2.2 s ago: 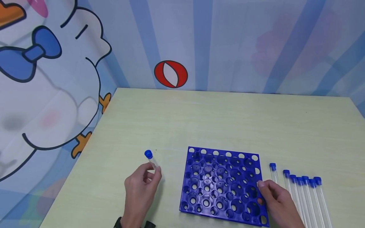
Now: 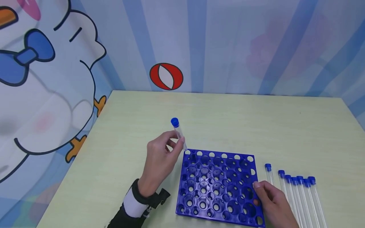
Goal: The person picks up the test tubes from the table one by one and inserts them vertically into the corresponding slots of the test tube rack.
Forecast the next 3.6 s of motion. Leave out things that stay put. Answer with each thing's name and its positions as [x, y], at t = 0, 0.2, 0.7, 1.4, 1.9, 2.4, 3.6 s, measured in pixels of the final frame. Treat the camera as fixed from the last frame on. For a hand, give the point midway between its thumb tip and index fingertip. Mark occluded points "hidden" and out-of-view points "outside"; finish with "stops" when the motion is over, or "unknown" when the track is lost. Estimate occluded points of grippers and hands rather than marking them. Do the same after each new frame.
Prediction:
clear test tube with blue cap: [181, 136] [183, 135] [185, 139] [186, 144] stops
left hand: [182, 136] [184, 136] [187, 139] [188, 144] [188, 147] [188, 147] [181, 171]

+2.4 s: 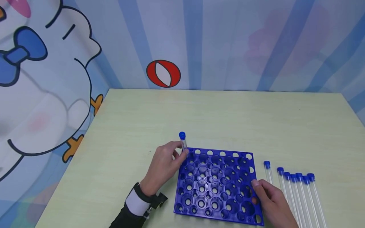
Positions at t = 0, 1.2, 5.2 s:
left hand: [186, 146] [179, 169] [181, 173]

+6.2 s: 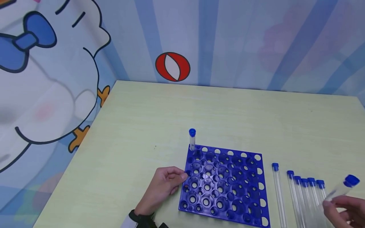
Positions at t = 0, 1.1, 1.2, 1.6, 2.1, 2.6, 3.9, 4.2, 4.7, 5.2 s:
clear test tube with blue cap: [330, 199] [315, 184] [313, 180] [276, 160] [240, 143] [222, 140] [207, 137] [205, 143] stops
right hand: [319, 191] [302, 180] [299, 176] [265, 161] [234, 146] [218, 141] [204, 138] [203, 143] [203, 145] [205, 146]

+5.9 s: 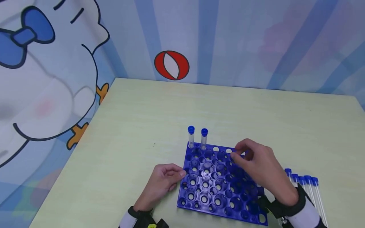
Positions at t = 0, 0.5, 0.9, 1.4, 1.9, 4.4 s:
clear test tube with blue cap: [322, 206] [322, 206] [322, 206] [322, 206] [322, 208] [337, 196]
right hand: [228, 149] [257, 155] [282, 168] [308, 185] [312, 198] [325, 186]

